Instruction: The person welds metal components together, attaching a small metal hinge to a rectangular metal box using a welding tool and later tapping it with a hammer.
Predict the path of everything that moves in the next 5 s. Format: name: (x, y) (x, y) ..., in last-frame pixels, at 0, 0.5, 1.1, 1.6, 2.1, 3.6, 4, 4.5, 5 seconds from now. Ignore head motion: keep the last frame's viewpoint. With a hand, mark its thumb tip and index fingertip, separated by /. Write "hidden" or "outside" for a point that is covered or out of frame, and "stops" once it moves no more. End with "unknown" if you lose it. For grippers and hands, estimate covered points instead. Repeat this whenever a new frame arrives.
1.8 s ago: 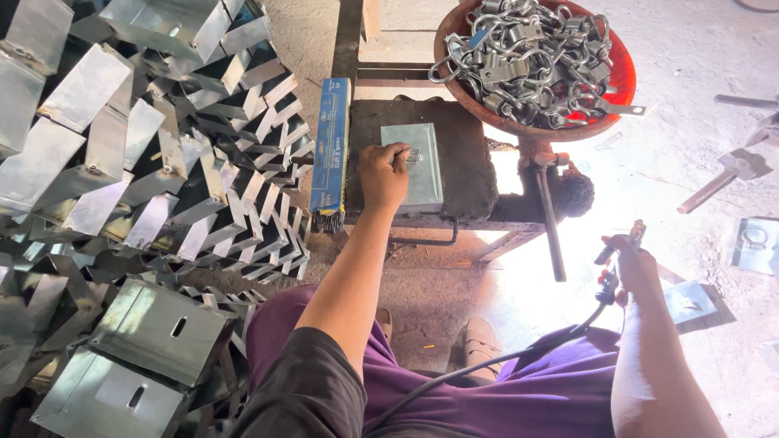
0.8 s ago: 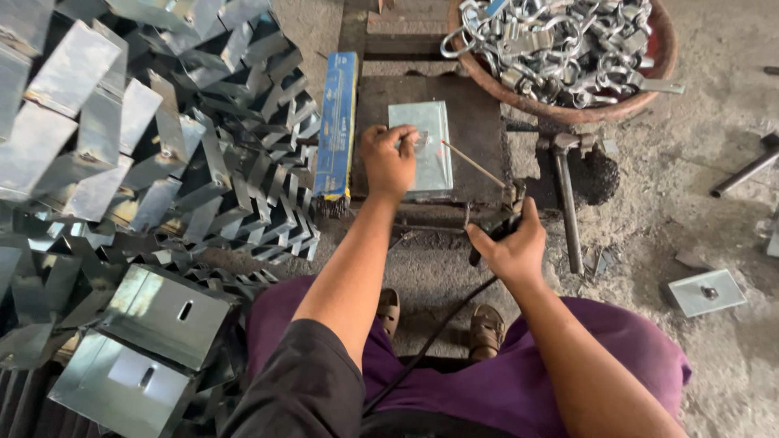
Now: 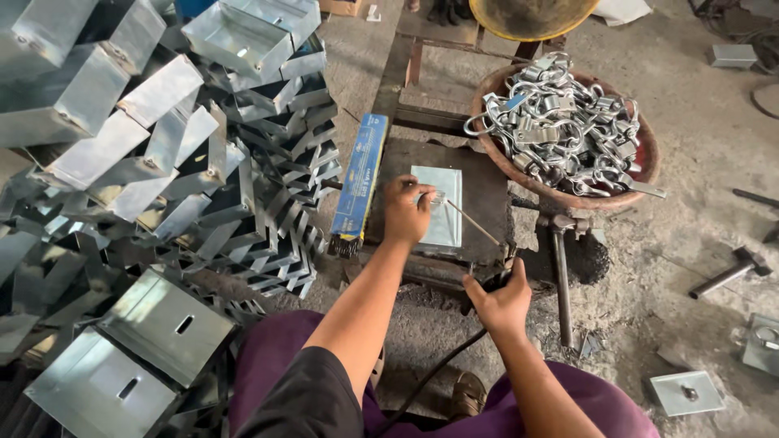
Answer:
black welding electrode holder: (491, 282) (491, 281) (495, 274) (495, 274) (500, 279) (523, 275) (545, 273) (580, 275) (573, 281)
metal box with ring hinge: (437, 208) (436, 210) (439, 207) (443, 208) (439, 211) (438, 212) (435, 220) (441, 213) (463, 219)
left hand: (431, 195)/(431, 191) (433, 197)/(431, 192) (433, 197)/(431, 193) (433, 197)/(433, 194) (435, 199)/(424, 186) (430, 195)/(413, 181) (468, 258)/(410, 228) (389, 246)/(433, 240) (438, 243)/(414, 191)
right hand: (467, 274)/(491, 265) (467, 278)/(494, 270) (474, 274)/(489, 265) (475, 275)/(495, 267) (482, 276)/(494, 261) (507, 268)/(524, 264) (526, 262)/(546, 256) (563, 266)/(585, 254) (556, 269)/(580, 262)

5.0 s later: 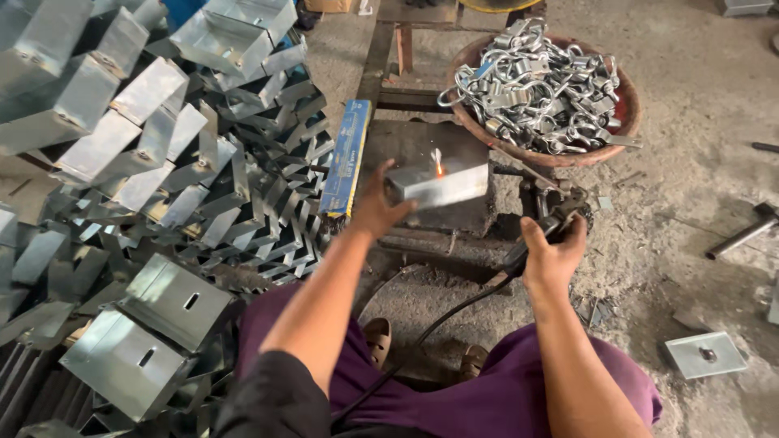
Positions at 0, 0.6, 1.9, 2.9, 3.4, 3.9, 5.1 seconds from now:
black welding electrode holder: (545, 231) (500, 237) (496, 231) (506, 222) (447, 281) (440, 276) (425, 275)
metal box with ring hinge: (438, 183) (425, 195) (423, 190) (418, 184) (452, 206) stops
left hand: (416, 208)/(392, 161) (384, 228)/(383, 166) (382, 224)/(380, 161) (385, 212)/(376, 142) (457, 342)/(455, 308) (453, 334)/(455, 297) (457, 334)/(460, 297)
right hand: (527, 221)/(552, 212) (479, 232)/(492, 224) (478, 226)/(488, 217) (492, 206)/(502, 207) (436, 293)/(455, 255) (428, 286)/(439, 252) (416, 285)/(423, 250)

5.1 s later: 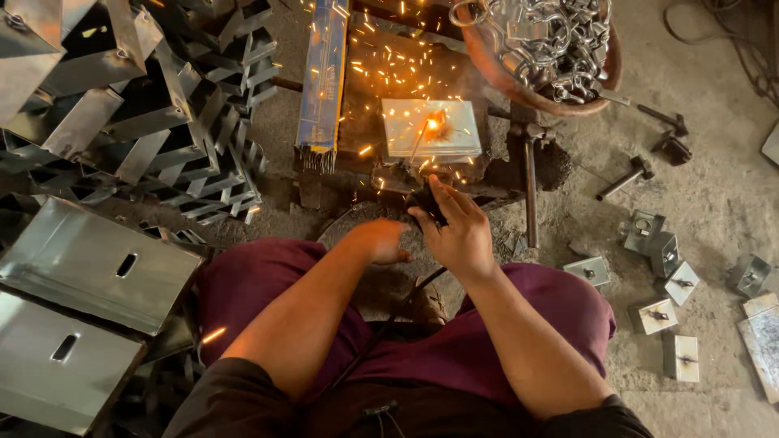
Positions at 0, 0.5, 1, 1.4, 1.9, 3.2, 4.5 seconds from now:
black welding electrode holder: (428, 201) (430, 203) (428, 200) (428, 201) (468, 191) (551, 344) hidden
metal box with ring hinge: (431, 129) (431, 129) (431, 129) (431, 129) (431, 129) (415, 167) hidden
slotted rectangular metal box: (102, 264) (102, 264) (102, 264) (102, 264) (102, 264) hidden (100, 299)
left hand: (410, 262)/(408, 227) (410, 264)/(408, 228) (405, 263)/(405, 228) (407, 265)/(408, 227) (408, 263)/(403, 236) (464, 191)/(483, 162) (7, 268)/outside
right hand: (413, 211)/(431, 174) (416, 211)/(437, 176) (418, 210)/(437, 175) (416, 209)/(437, 174) (450, 187)/(470, 163) (546, 324)/(536, 336) (487, 180)/(488, 188)

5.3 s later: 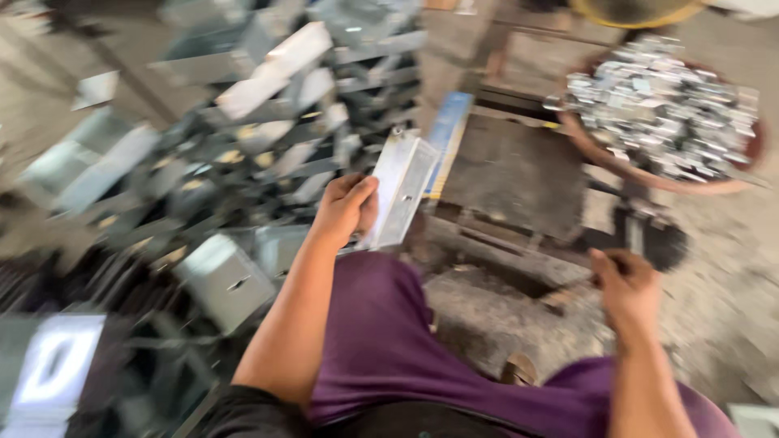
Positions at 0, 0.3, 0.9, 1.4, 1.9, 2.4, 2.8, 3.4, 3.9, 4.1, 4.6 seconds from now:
slotted rectangular metal box: (399, 190) (509, 218) (512, 222) (512, 222) (512, 222) (512, 222) (512, 222) (512, 222) (519, 218) (536, 165) (518, 189)
small metal hinge with ring: hidden hidden (657, 160) (693, 159) (560, 248) (517, 216) (518, 212) (511, 214) (526, 208) (543, 134) (520, 185)
metal-handled hammer: (635, 234) (635, 234) (635, 234) (635, 234) (635, 234) (641, 244) (642, 207) (548, 219) (686, 228) (647, 236) (654, 246)
left hand: (375, 181)/(376, 199) (502, 211)/(488, 216) (657, 181)/(643, 157) (721, 177)/(689, 160) (575, 214)/(569, 232) (527, 196)/(522, 197) (533, 190)/(528, 188) (520, 194)/(519, 189) (525, 189)/(528, 174) stops
right hand: (596, 252)/(594, 263) (586, 257)/(588, 264) (569, 270)/(568, 271) (618, 253)/(632, 246) (560, 278)/(564, 276) (624, 289)/(641, 280) (622, 270)/(615, 276) (561, 299)/(563, 303) (649, 295)/(650, 302) (632, 302)/(647, 296) (619, 297)/(642, 292)

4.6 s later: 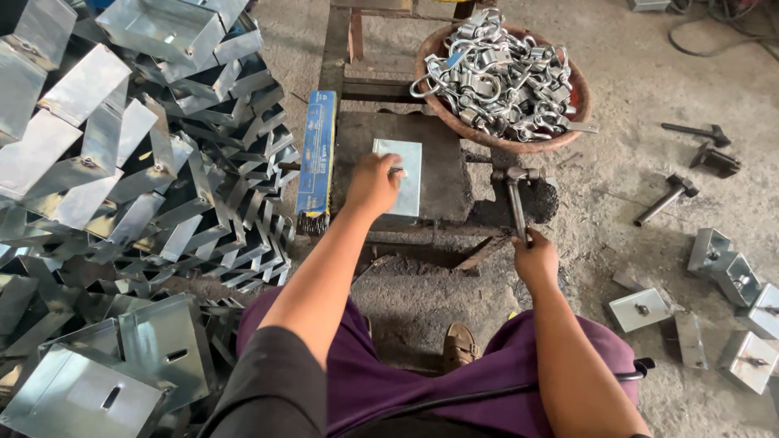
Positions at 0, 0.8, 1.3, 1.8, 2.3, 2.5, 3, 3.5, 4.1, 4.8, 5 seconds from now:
black welding electrode holder: (643, 365) (621, 358) (682, 249) (520, 214) (505, 221) (541, 214) (475, 221) (470, 223) stops
left hand: (401, 171)/(398, 159) (392, 164)/(394, 158) (389, 171)/(389, 169) (383, 169)/(385, 167) (378, 166)/(372, 159) (378, 168)/(369, 164) (380, 170)/(376, 167) (381, 170)/(363, 158) stops
right hand: (513, 240)/(529, 227) (614, 349)/(599, 347) (707, 233)/(693, 222) (492, 234)/(527, 208) (485, 249)/(515, 220) (510, 239)/(537, 218) (454, 246)/(476, 216) (451, 246)/(470, 215) stops

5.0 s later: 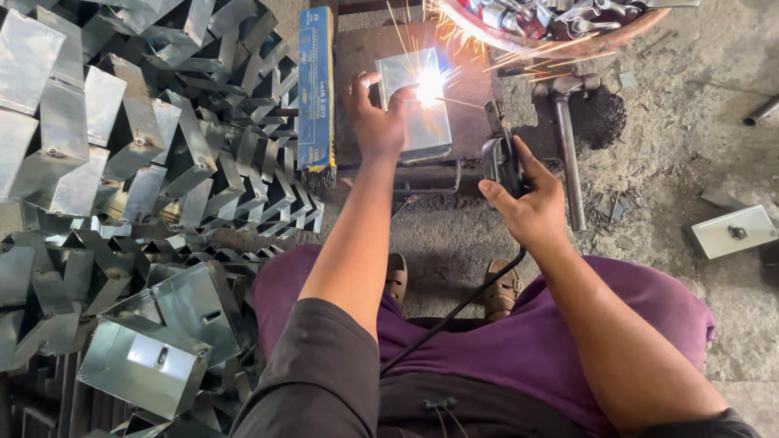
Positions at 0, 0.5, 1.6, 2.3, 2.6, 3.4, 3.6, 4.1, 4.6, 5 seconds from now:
black welding electrode holder: (502, 159) (500, 160) (556, 126) (600, 118) (597, 134) (516, 155) stops
slotted rectangular metal box: (414, 103) (413, 104) (416, 103) (405, 120) (434, 104) (422, 118) stops
small metal hinge with ring: (416, 94) (416, 94) (414, 92) (398, 142) (409, 87) hidden hidden hidden hidden hidden
left hand: (406, 90)/(375, 76) (405, 93)/(375, 77) (443, 127)/(379, 117) (362, 170)/(425, 162) (409, 143)/(384, 115) (379, 167)/(364, 97) (376, 166)/(363, 98) (377, 165)/(363, 94) (380, 165)/(365, 94) (381, 162)/(364, 88)
right hand: (483, 182)/(514, 139) (482, 184)/(511, 139) (533, 148)/(568, 104) (590, 142)/(608, 99) (582, 155)/(610, 109) (505, 182)/(528, 135) (507, 179)/(527, 134) stops

